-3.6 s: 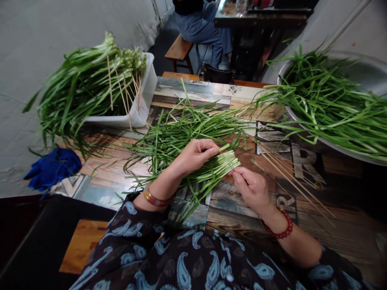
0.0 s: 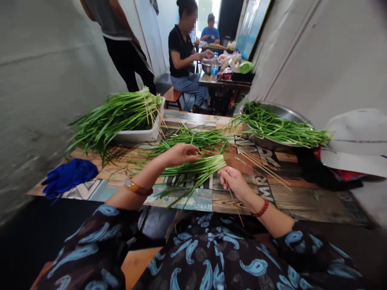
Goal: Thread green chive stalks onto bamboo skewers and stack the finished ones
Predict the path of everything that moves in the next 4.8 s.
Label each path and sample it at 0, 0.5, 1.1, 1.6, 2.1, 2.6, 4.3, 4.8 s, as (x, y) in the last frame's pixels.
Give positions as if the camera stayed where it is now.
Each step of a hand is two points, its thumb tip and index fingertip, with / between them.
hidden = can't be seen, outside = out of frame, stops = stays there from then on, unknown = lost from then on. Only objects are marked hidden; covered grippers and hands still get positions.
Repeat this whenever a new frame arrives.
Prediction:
bamboo skewer threaded with chives: (209, 165) (218, 162) (221, 157) (220, 159) (220, 162) (221, 161) (219, 162) (219, 164)
a few green chive stalks: hidden hidden (215, 130) (221, 110) (199, 127) (182, 125) (191, 110) (192, 84)
left hand: (199, 157)/(201, 152) (208, 140)/(210, 141) (213, 134)/(212, 132) (212, 120)/(216, 117) (200, 130)/(200, 129) (181, 127)/(182, 125) (194, 107)/(193, 108) (195, 90)/(194, 94)
right hand: (219, 171)/(219, 174) (227, 168)/(228, 172) (230, 163)/(231, 168) (230, 165)/(230, 170) (230, 168)/(231, 173) stops

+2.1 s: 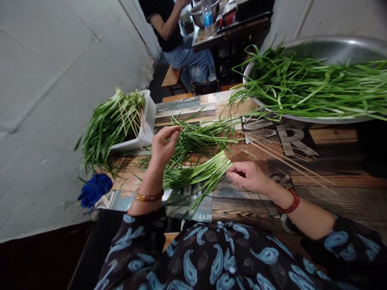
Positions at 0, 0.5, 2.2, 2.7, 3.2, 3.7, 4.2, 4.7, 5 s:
a few green chive stalks: (179, 127) (167, 124) (172, 102) (135, 75) (177, 123) (141, 90) (183, 107) stops
left hand: (180, 132)/(183, 129) (165, 128)/(168, 124) (174, 97)/(173, 99) (143, 83)/(149, 87) (185, 120)/(182, 117) (136, 86)/(124, 60) (183, 108)/(184, 105) (183, 108)/(183, 103) (189, 108)/(186, 106)

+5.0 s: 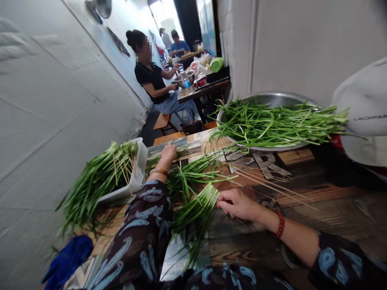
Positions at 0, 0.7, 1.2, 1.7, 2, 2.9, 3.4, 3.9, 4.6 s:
a few green chive stalks: (175, 148) (185, 184) (179, 188) (182, 183) (184, 184) (185, 183) (185, 184) (187, 186) (190, 191)
left hand: (180, 150)/(178, 148) (194, 185)/(195, 185) (186, 188)/(189, 192) (190, 188)/(193, 189) (191, 189)/(194, 189) (192, 190)/(193, 189) (192, 190)/(193, 190) (193, 191)/(194, 195) (195, 194)/(197, 200)
right hand: (219, 204)/(220, 211) (220, 203)/(219, 210) (211, 203)/(211, 207) (216, 202)/(216, 205) (216, 202)/(216, 205) (214, 203)/(213, 207) (214, 203)/(213, 207) (211, 202)/(211, 209) (212, 204)/(215, 211)

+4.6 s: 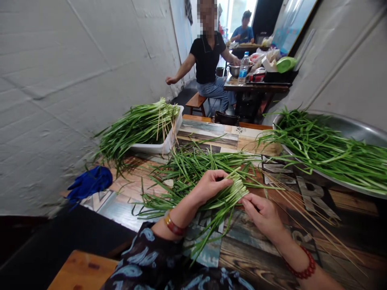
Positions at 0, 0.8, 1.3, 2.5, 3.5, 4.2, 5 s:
a few green chive stalks: (227, 176) (231, 172) (233, 174) (228, 166) (228, 170) (234, 174) (232, 172)
left hand: (236, 181)/(230, 188) (235, 180)/(232, 185) (237, 182)/(228, 186) (234, 174)/(230, 179) (235, 178)/(229, 181) (235, 176)/(232, 178) (233, 175)/(232, 176)

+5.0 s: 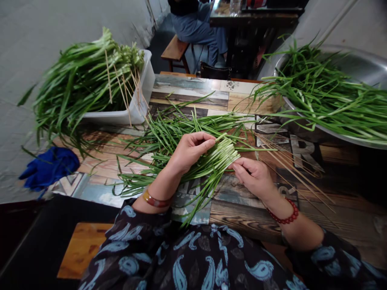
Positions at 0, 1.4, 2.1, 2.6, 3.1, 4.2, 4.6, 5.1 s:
bamboo skewer threaded with chives: (222, 155) (221, 158) (220, 152) (221, 154) (222, 151) (225, 154) (225, 157) (220, 164)
left hand: (219, 143)/(217, 144) (220, 147)/(215, 151) (223, 150)/(220, 154) (228, 155)/(227, 161) (222, 145)/(217, 155) (232, 162)/(227, 160) (228, 155)/(223, 156) (196, 117)/(198, 117)
right hand: (233, 166)/(228, 171) (232, 166)/(230, 173) (237, 162)/(231, 165) (240, 160)/(235, 163) (240, 159)/(236, 162) (237, 158)/(234, 165) (234, 166)/(234, 170) (237, 170)/(236, 175)

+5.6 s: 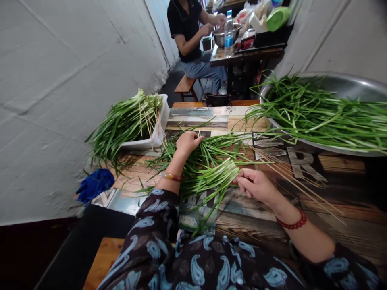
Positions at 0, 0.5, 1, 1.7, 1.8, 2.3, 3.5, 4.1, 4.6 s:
pair of green chive stalks: (199, 137) (213, 148) (214, 146) (208, 149) (208, 149) (204, 148) (204, 147) (211, 152) (216, 153)
left hand: (203, 138)/(200, 142) (220, 151)/(214, 149) (217, 149)/(220, 152) (217, 152)/(215, 155) (217, 152)/(215, 156) (216, 152)/(215, 154) (216, 153)/(214, 156) (215, 153)/(214, 157) (222, 156)/(221, 160)

